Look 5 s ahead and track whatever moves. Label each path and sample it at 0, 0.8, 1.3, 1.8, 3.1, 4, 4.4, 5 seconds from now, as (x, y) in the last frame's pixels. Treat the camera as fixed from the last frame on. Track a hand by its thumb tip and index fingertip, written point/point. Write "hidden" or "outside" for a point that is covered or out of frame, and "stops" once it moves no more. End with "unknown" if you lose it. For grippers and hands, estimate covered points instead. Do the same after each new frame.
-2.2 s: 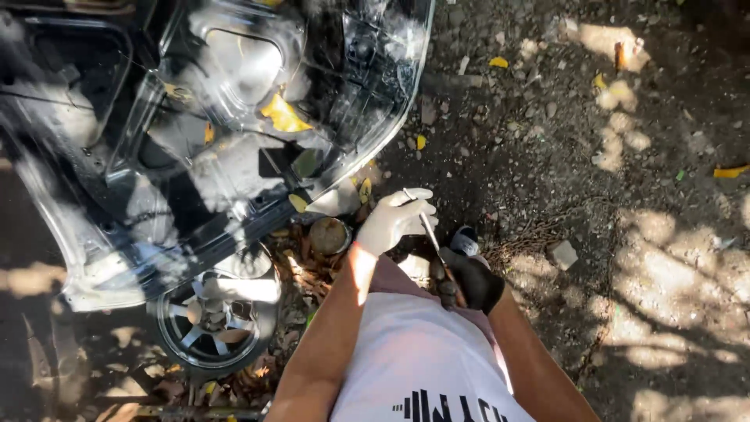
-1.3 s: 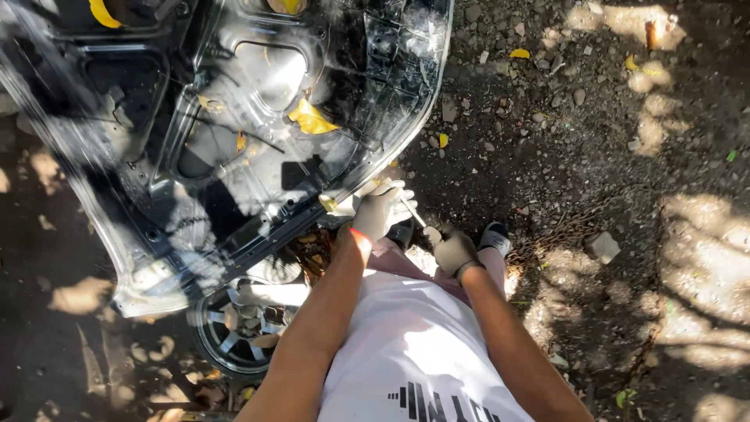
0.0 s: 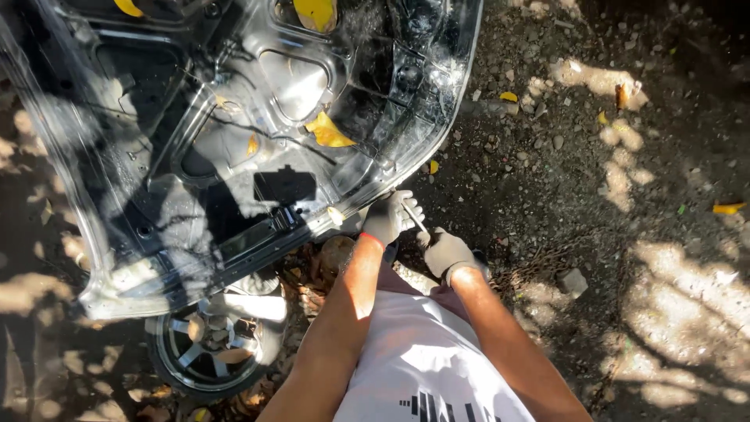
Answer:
left hand: (401, 191)/(412, 195) (390, 190)/(400, 202) (391, 199)/(403, 195) (384, 193)/(393, 192) (367, 185)/(400, 188) (369, 195)/(392, 189) (366, 200)/(383, 192) (401, 193)/(406, 191)
right hand: (425, 228)/(431, 237) (417, 227)/(427, 251) (411, 231)/(422, 240) (415, 239)/(413, 242) (427, 276)/(414, 258) (406, 251)/(418, 255) (422, 264)/(417, 258) (414, 245)/(416, 256)

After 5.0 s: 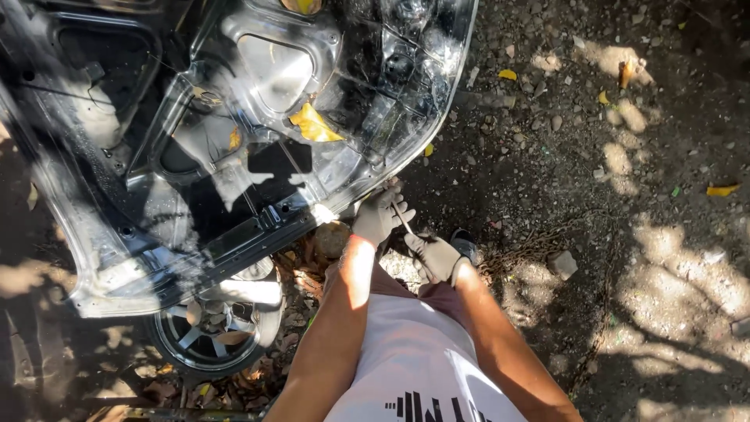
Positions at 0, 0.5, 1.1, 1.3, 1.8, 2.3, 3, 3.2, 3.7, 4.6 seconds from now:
screwdriver with orange handle: (409, 231) (411, 236) (406, 243) (409, 242) (419, 240) (405, 240) (412, 264) (422, 244) (415, 236) (411, 229)
left hand: (393, 188)/(398, 186) (389, 186)/(396, 189) (392, 192)/(399, 195) (396, 189)/(401, 191) (396, 191)/(400, 194) (391, 198)/(397, 192) (397, 207)/(408, 214) (400, 201)/(408, 201) (384, 198)/(398, 191) (387, 186)/(393, 186)
right hand: (407, 242)/(409, 253) (406, 244)/(404, 250) (403, 249)/(409, 254) (409, 247)/(414, 254) (416, 243)/(419, 258) (400, 240)/(397, 261) (412, 272)/(408, 288) (426, 254)/(418, 259) (418, 239)/(412, 247) (409, 232)/(410, 236)

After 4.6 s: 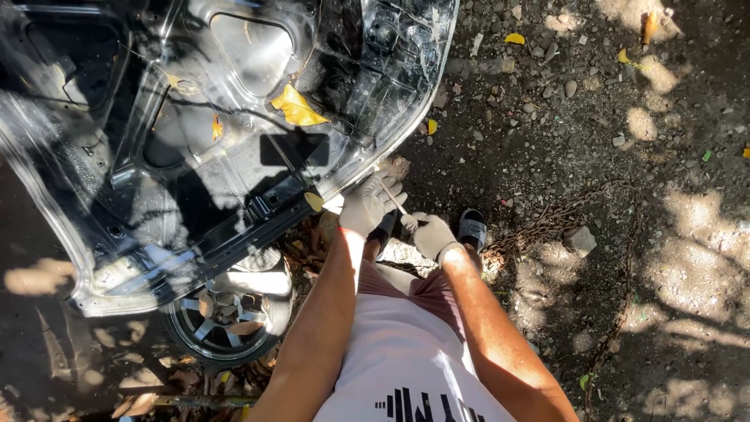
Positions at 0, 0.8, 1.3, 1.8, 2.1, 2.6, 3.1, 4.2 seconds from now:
screwdriver with orange handle: (407, 216) (393, 223) (393, 229) (402, 239) (401, 240) (405, 223) (406, 229) (403, 219)
left hand: (379, 172)/(387, 172) (377, 170)/(389, 172) (380, 185)/(392, 189) (394, 187)/(408, 195) (387, 185)/(403, 203) (388, 187)/(405, 204) (390, 194)/(404, 210) (379, 188)/(398, 196)
right hand: (404, 219)/(407, 222) (392, 226)/(391, 234) (402, 229)/(393, 244) (404, 244)/(407, 256) (401, 241)/(402, 256) (407, 229)/(411, 233) (416, 238)/(411, 232) (400, 223)/(410, 230)

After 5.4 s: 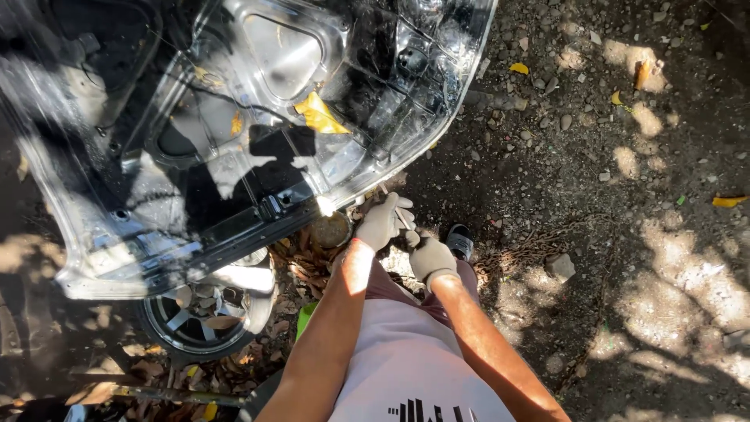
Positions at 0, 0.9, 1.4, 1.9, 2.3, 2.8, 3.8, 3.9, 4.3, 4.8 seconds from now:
left hand: (393, 195)/(410, 206) (360, 178)/(392, 177) (367, 180)/(381, 179) (368, 208)/(405, 204) (362, 181)/(383, 183) (356, 177)/(393, 187) (357, 176)/(386, 176) (355, 175)/(383, 178) (362, 175)/(388, 179) (364, 179)/(396, 180)
right hand: (409, 231)/(416, 240) (408, 237)/(422, 258) (410, 232)/(422, 239) (433, 266)/(436, 267) (423, 253)/(419, 251) (414, 249)/(413, 250) (405, 236)/(411, 243) (405, 231)/(412, 239) (401, 238)/(415, 255) (409, 235)/(413, 239)

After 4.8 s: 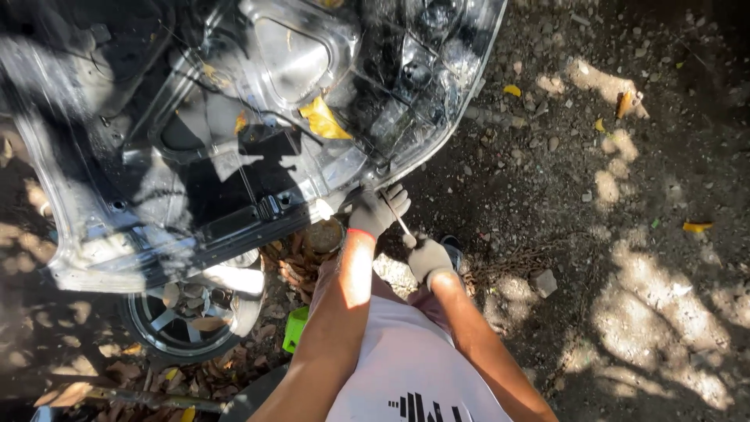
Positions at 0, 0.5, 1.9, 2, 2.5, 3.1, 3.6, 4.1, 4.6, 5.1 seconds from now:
screwdriver with orange handle: (407, 231) (399, 231) (395, 241) (394, 241) (403, 235) (395, 238) (397, 241) (401, 234) (403, 242) (406, 235)
right hand: (407, 237)/(410, 242) (415, 264)/(419, 270) (394, 248)/(396, 255) (394, 245)/(398, 252) (400, 238)/(406, 258) (392, 242)/(396, 267) (395, 246)/(396, 257) (403, 255)/(404, 255) (398, 244)/(400, 249) (414, 235)/(418, 260)

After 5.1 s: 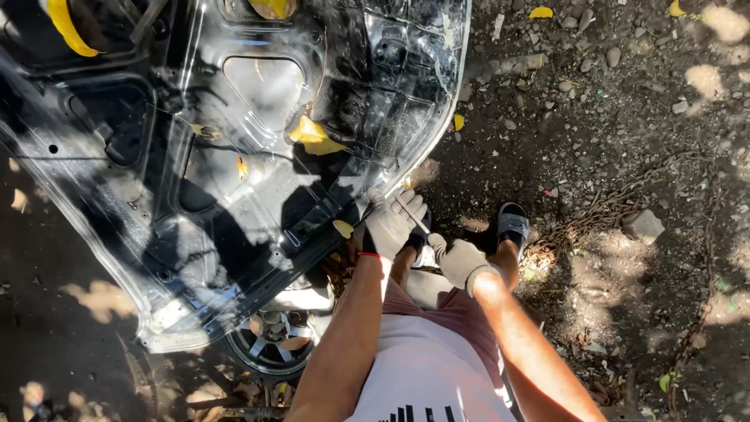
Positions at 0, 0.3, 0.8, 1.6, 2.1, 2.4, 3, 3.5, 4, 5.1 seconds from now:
screwdriver with orange handle: (428, 232) (427, 234) (431, 241) (422, 247) (426, 239) (423, 253) (411, 252) (416, 250) (434, 245) (428, 248)
left hand: (370, 192)/(407, 190) (379, 199)/(409, 189) (377, 202)/(401, 194) (383, 195)/(405, 198) (381, 190)/(399, 194) (386, 194)/(402, 198) (390, 199)/(395, 204) (398, 198)/(401, 211) (402, 202)/(412, 201) (402, 201)/(408, 202)
right hand: (432, 232)/(448, 254) (429, 239)/(450, 267) (431, 238)/(442, 252) (419, 252)/(424, 276) (421, 243)/(440, 259) (419, 256)/(417, 277) (406, 260)/(401, 264) (413, 254)/(422, 261) (432, 239)/(435, 262) (420, 240)/(425, 266)

